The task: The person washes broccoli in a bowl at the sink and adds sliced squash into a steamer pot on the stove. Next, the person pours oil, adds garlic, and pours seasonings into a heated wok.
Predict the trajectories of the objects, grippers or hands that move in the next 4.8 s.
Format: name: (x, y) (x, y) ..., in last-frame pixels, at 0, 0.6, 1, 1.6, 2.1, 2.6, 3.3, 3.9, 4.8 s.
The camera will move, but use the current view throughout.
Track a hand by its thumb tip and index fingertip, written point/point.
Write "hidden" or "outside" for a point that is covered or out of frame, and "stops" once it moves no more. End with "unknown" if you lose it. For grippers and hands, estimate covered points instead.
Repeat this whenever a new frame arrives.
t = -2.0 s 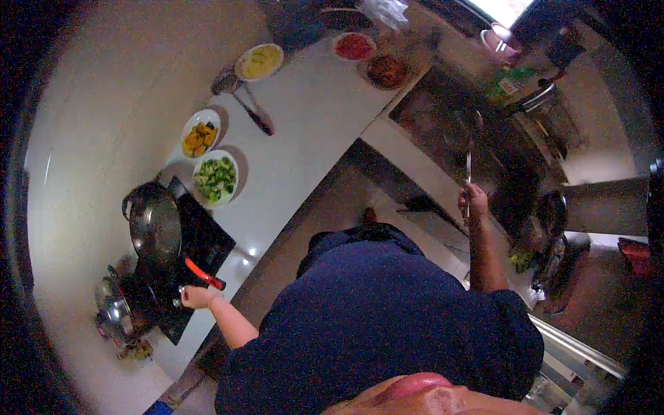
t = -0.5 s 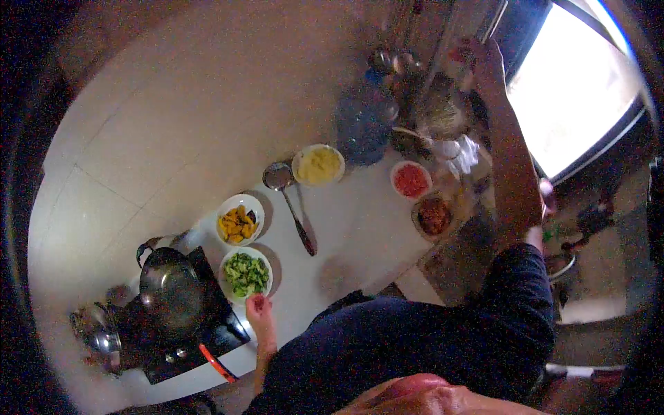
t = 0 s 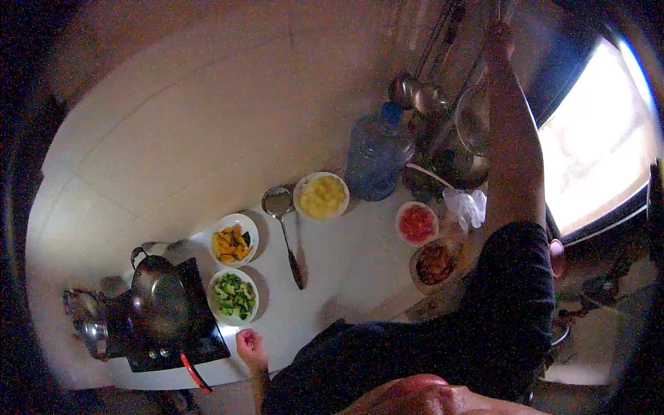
white bowl of broccoli: (233, 296) (233, 296) (233, 296) (233, 296) (233, 296) (233, 296) (257, 313) (288, 336) (335, 384)
long-handled wire mesh skimmer: (477, 107) (484, 102) (480, 135) hidden hidden hidden hidden hidden hidden
black wok with red handle: (160, 298) (160, 298) (160, 298) (160, 298) (160, 298) (192, 318) (190, 328) (137, 310) (137, 310)
left hand: (256, 335)/(252, 333) (259, 329)/(255, 327) (273, 345)/(270, 343) (304, 357)/(301, 355) (286, 365)/(281, 363) (228, 371)/(232, 368) (221, 383)/(224, 381) (206, 394)/(201, 389) (320, 365)/(320, 356)
right hand: (504, 31)/(495, 21) (505, 25)/(495, 15) (476, 75)/(471, 63) (436, 227)/(432, 213) (400, 278)/(397, 265) (306, 343)/(306, 332) (285, 313)/(288, 307) (328, 325)/(327, 322) (429, 367)/(435, 363)

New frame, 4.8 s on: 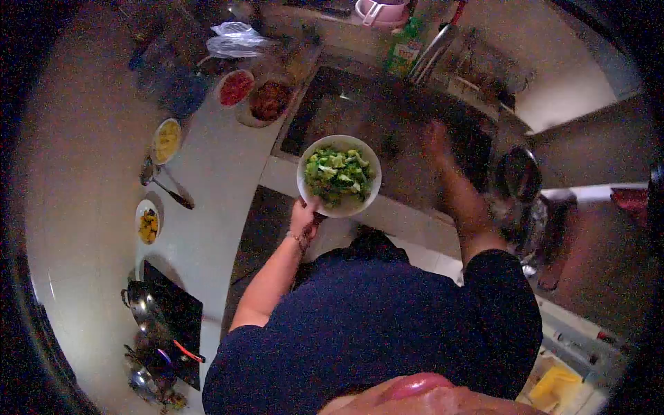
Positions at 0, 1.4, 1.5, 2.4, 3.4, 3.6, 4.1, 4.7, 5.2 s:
white bowl of broccoli: (339, 175) (309, 147) (311, 149) (315, 132) (307, 136) (313, 138) (308, 145) (309, 147) (315, 144)
left hand: (318, 196)/(314, 191) (289, 156)/(281, 150) (299, 145)/(283, 129) (330, 154)/(328, 133) (320, 156)/(322, 129) (324, 161)/(330, 134) (326, 161)/(325, 134) (323, 164)/(323, 134) (334, 164)/(332, 137)
right hand: (422, 125)/(425, 121) (340, 156)/(343, 156) (340, 155)/(342, 155) (346, 157)/(351, 152) (340, 153)/(337, 150) (345, 159)/(345, 154) (345, 172)/(342, 169) (345, 175)/(345, 177) (351, 168)/(351, 167)

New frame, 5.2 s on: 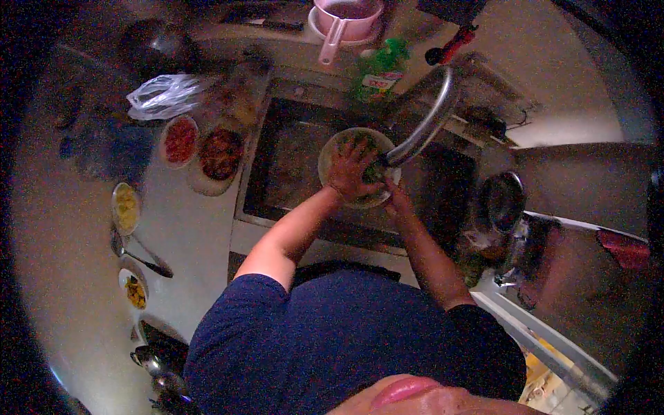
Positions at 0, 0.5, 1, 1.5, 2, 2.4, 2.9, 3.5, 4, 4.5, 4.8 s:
white bowl of broccoli: (360, 168) (366, 179) (376, 186) (374, 186) (344, 158) (358, 167) (376, 181) (344, 166) (365, 162) (349, 158) (362, 160)
left hand: (378, 185)/(375, 152) (385, 196)/(381, 168) (369, 222)/(384, 183) (373, 219)/(386, 180) (360, 176)/(355, 142) (375, 182)/(370, 146) (385, 190)/(383, 166) (356, 174)/(354, 149) (377, 179)/(375, 143) (364, 177)/(356, 138) (376, 176)/(368, 137)
right hand: (389, 179)/(387, 175) (395, 190)/(397, 179) (402, 197)/(400, 189) (403, 191)/(397, 183) (376, 165)/(371, 159) (391, 174)/(390, 167) (405, 183)/(405, 178) (377, 172)/(369, 169) (397, 169)/(397, 161) (384, 161)/(379, 157) (397, 170)/(396, 160)

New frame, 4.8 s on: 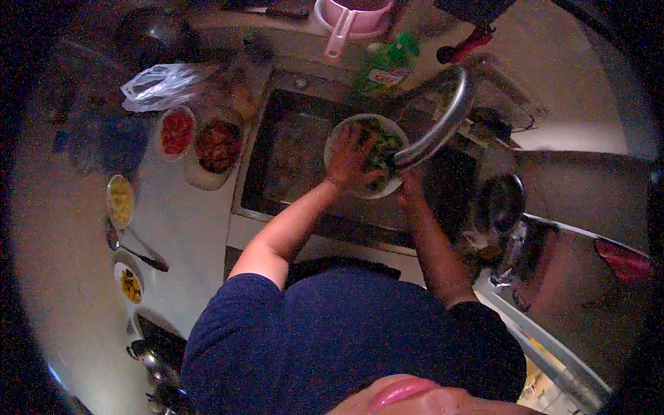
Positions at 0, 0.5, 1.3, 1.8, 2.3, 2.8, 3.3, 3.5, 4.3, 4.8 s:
white bowl of broccoli: (366, 156) (334, 165) (368, 184) (365, 192) (359, 185) (337, 164) (347, 168) (332, 167) (373, 194) (352, 183)
left hand: (381, 174)/(375, 133) (352, 179)/(340, 143) (380, 198)/(378, 164) (376, 206)/(372, 169) (373, 197)/(375, 164) (355, 178)/(355, 145) (362, 180)/(361, 150) (345, 176)/(341, 146) (385, 204)/(374, 163) (368, 189)/(367, 163)
right hand: (401, 167)/(400, 157) (369, 166)/(361, 162) (399, 190)/(399, 185) (396, 194)/(397, 186) (395, 192)/(394, 184) (371, 172)/(366, 164) (381, 172)/(375, 166) (366, 176)/(364, 169) (398, 190)/(399, 181) (384, 185)/(379, 177)

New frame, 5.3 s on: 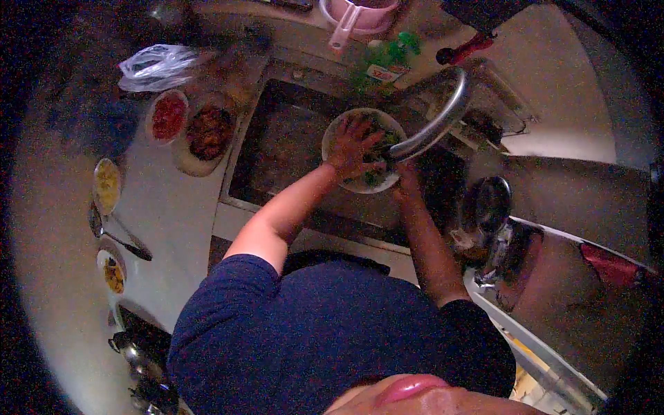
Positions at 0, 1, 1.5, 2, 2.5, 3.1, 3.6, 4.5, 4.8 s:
white bowl of broccoli: (364, 150) (355, 150) (357, 158) (374, 194) (383, 207) (383, 217) (372, 211) (161, 248) (158, 243)
left hand: (380, 165)/(383, 136) (366, 173)/(375, 139) (367, 171)/(371, 137) (384, 202)/(385, 169) unknown
right hand: (396, 158)/(391, 148) (397, 140)/(392, 133) (388, 165)/(384, 159) (404, 191)/(406, 183) (408, 200)/(412, 185) (407, 207)/(407, 195) (405, 214)/(389, 199) (310, 183)/(309, 183) (385, 171)/(376, 167)

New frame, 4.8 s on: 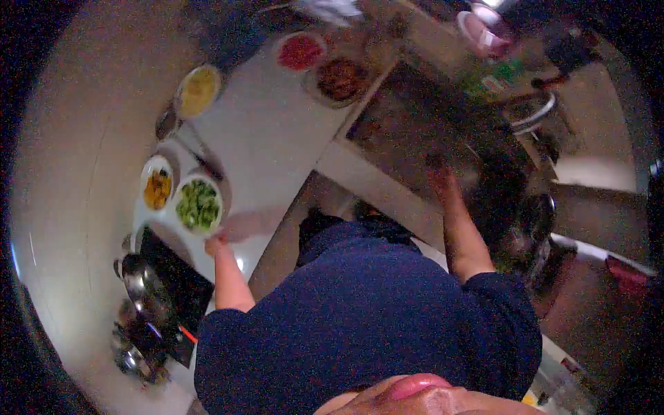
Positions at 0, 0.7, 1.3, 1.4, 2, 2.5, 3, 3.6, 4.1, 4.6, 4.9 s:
white bowl of broccoli: (199, 203) (193, 210) (187, 216) stops
left hand: (208, 225)/(212, 222) (409, 132)/(411, 138) (439, 129)/(441, 133) (441, 143)/(441, 144) (370, 200)/(369, 189) (227, 290)/(225, 282) (229, 349)/(226, 347) (213, 390)/(211, 388) (228, 403)/(227, 401) (220, 402)/(217, 400) (220, 401)/(217, 399)
right hand: (448, 166)/(439, 164) (441, 129)/(434, 128) (478, 118)/(473, 117) (481, 115)/(475, 114) (415, 167)/(413, 168) (337, 185)/(336, 180) (199, 258)/(196, 254) (169, 360)/(169, 351) (174, 346)/(173, 337) (174, 344)/(174, 340) (172, 347)/(173, 343)

